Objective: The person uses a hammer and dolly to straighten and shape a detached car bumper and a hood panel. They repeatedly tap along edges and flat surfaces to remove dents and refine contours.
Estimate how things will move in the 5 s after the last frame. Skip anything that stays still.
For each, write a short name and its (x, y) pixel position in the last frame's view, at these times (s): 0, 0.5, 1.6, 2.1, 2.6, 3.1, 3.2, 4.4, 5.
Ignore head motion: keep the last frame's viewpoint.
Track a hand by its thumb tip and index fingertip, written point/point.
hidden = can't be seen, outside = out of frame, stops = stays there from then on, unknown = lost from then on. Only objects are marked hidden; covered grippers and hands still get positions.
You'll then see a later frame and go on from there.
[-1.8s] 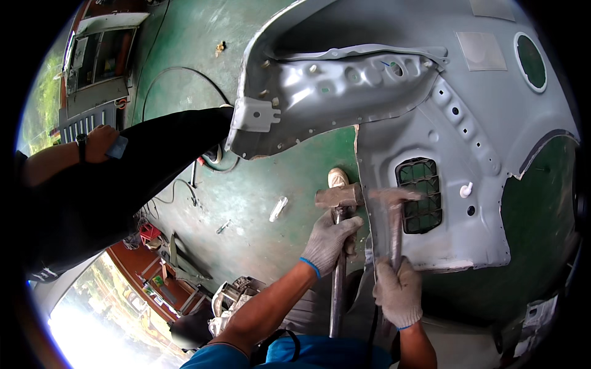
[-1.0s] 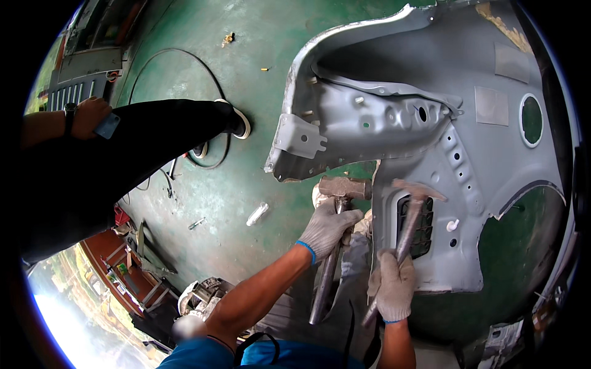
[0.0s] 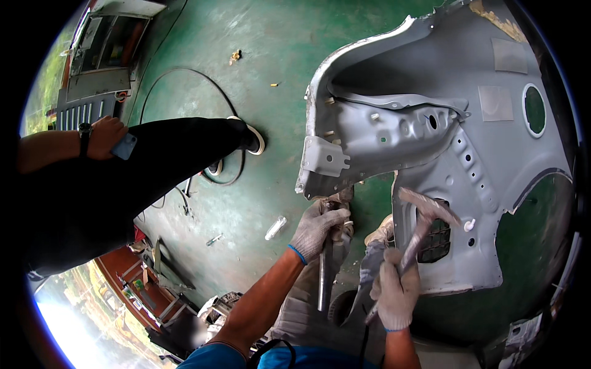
short sledgehammer with thick block head: (332, 200) (337, 198) (335, 199) (345, 192) (344, 191) (346, 192) (338, 194) (313, 207) (315, 205)
slim body hammer with chisel head: (417, 237) (393, 213) (394, 213) (387, 210) (411, 204) (397, 218) (385, 215) (371, 224) (368, 223)
left hand: (347, 208)/(343, 215) (354, 209)/(347, 215) (350, 202)/(347, 209) (359, 200)/(357, 205) (357, 195)/(349, 209) (356, 196)/(349, 212) (350, 195)/(344, 212) (333, 216)/(329, 218) (337, 213)/(333, 217)
right hand: (382, 266)/(386, 258) (376, 249)/(379, 246) (372, 246)/(375, 249) (377, 244)/(385, 244) (389, 242)/(390, 243) (372, 247)/(377, 245) (371, 248)/(375, 247) (352, 261)/(356, 261) (351, 257)/(356, 257)

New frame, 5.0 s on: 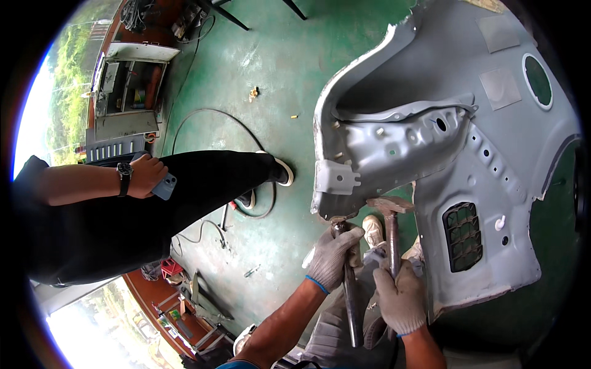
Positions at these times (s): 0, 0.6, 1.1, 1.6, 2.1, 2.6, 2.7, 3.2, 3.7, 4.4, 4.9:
short sledgehammer with thick block head: (339, 223) (344, 218) (326, 245) (277, 251) (314, 30) (370, 15) (374, 15) (379, 20) (376, 23) (373, 26) (372, 27)
slim body hammer with chisel head: (392, 235) (404, 240) (423, 275) (494, 273) (469, 185) (429, 117) (429, 108) (391, 68) (377, 69) (375, 77) (408, 111)
left hand: (360, 229)/(358, 234) (362, 225)/(358, 229) (338, 259)/(330, 263) (290, 269)/(282, 271) (319, 56)/(309, 62) (368, 33)/(357, 28) (370, 33)/(359, 28) (371, 32)/(360, 31) (368, 37)/(359, 36) (366, 42)/(356, 41) (365, 44)/(359, 43)
right hand: (378, 271)/(384, 272) (392, 277)/(393, 285) (417, 309)/(418, 304) (472, 316)/(473, 315) (452, 204)/(434, 201) (414, 116)/(395, 122) (411, 104)/(396, 110) (362, 52)/(362, 62) (350, 51)/(342, 58) (347, 58)/(340, 69) (366, 70)/(367, 83)

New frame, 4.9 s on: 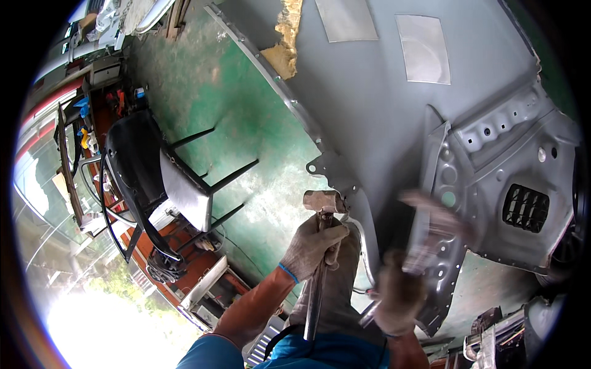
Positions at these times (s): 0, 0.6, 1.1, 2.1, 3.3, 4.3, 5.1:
slim body hammer with chisel head: (421, 244) (402, 243) (435, 251) (423, 248) (369, 240) (396, 239) (378, 255)
left hand: (345, 230)/(341, 232) (344, 225)/(340, 231) (342, 228)/(339, 233) (346, 229)/(341, 243) (344, 234)/(342, 237) (347, 231)/(343, 236) (347, 238)/(343, 246)
right hand: (375, 269)/(383, 264) (370, 266)/(376, 259) (378, 271)/(385, 262) (383, 268)/(386, 264) (355, 269)/(362, 272) (372, 268)/(374, 269) (357, 278)/(360, 276)

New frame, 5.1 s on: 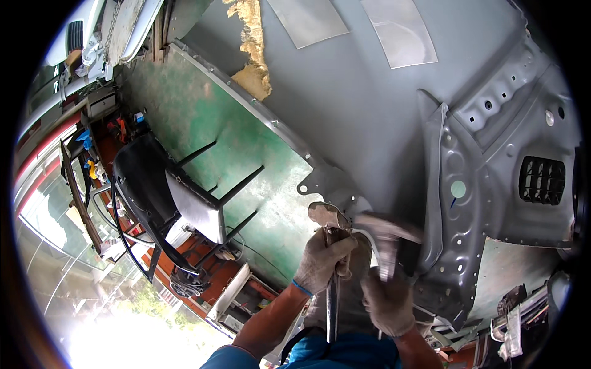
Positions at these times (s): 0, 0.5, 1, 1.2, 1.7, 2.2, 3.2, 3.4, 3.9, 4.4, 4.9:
short sledgehammer with thick block head: (329, 218) (328, 219) (328, 218) (319, 215) (223, 179) (350, 151) (410, 176) (407, 167) (392, 164) (389, 161) (385, 154)
slim body hammer with chisel head: (387, 254) (403, 249) (384, 251) (412, 260) (344, 305) (300, 257) (297, 190) (296, 169) (309, 163) (296, 186) (302, 178)
left hand: (351, 239)/(348, 249) (350, 240)/(346, 249) (352, 239)/(349, 245) (336, 237)/(331, 244) (250, 211)/(246, 202) (333, 183)/(329, 146) (367, 180)/(380, 160) (368, 170)/(378, 145) (350, 160)/(352, 140) (347, 161)/(358, 138) (343, 154)/(352, 134)
right hand: (366, 280)/(370, 277) (374, 275)/(374, 279) (368, 280)/(370, 281) (385, 291)/(387, 291) (339, 330)/(348, 319) (275, 272)/(271, 264) (262, 203)/(260, 177) (263, 185)/(265, 155) (271, 179)/(267, 162) (280, 190)/(281, 170) (282, 184)/(278, 165)

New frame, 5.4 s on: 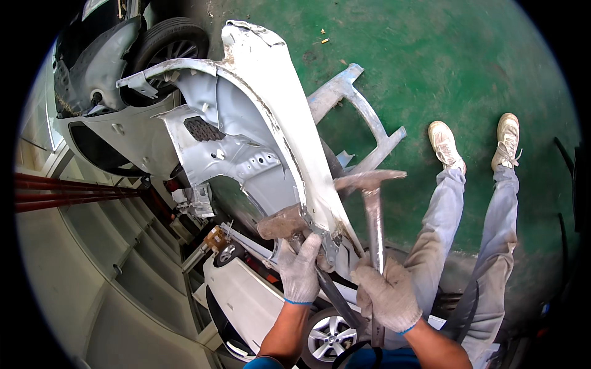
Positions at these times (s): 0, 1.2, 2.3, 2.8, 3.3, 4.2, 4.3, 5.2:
slim body hammer with chisel head: (375, 221) (353, 248) (359, 246) (365, 246) (395, 237) (354, 261) (361, 253) (352, 260)
left hand: (316, 233)/(314, 228) (316, 239)/(307, 236) stops
right hand: (359, 269)/(360, 270) (334, 294)/(334, 298) (342, 294)/(342, 297) (345, 295)/(345, 296) (359, 282)/(359, 284) (332, 302)/(336, 302) (343, 296)/(348, 296) (338, 303)/(339, 307)

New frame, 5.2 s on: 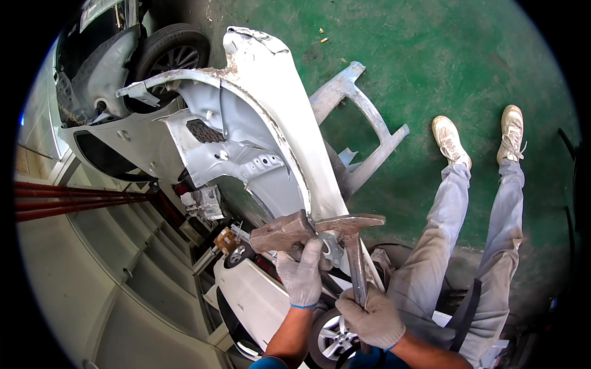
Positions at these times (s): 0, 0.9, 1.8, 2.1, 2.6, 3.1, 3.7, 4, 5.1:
short sledgehammer with thick block head: (284, 234) (283, 227) (288, 227) (284, 227) (265, 231) (257, 239) (259, 238) (259, 237) (308, 244)
slim body hammer with chisel head: (356, 258) (422, 215) (382, 234) (390, 226) (376, 219) (347, 252) (379, 237) (361, 239) (413, 219)
left hand: (316, 239)/(310, 236) (315, 236)/(308, 233) (318, 232)/(310, 225) (316, 235)/(307, 228) (300, 240)/(290, 236) (291, 242)/(278, 235) (289, 240)/(276, 234) (290, 241)/(276, 234) (335, 257)/(333, 259)
right hand: (342, 302)/(343, 306) (384, 266)/(381, 271) (366, 291)/(368, 291) (374, 284)/(375, 282) (369, 271)/(370, 269) (356, 296)/(360, 295) (378, 293)/(374, 293) (355, 293)/(357, 293) (396, 268)/(398, 268)

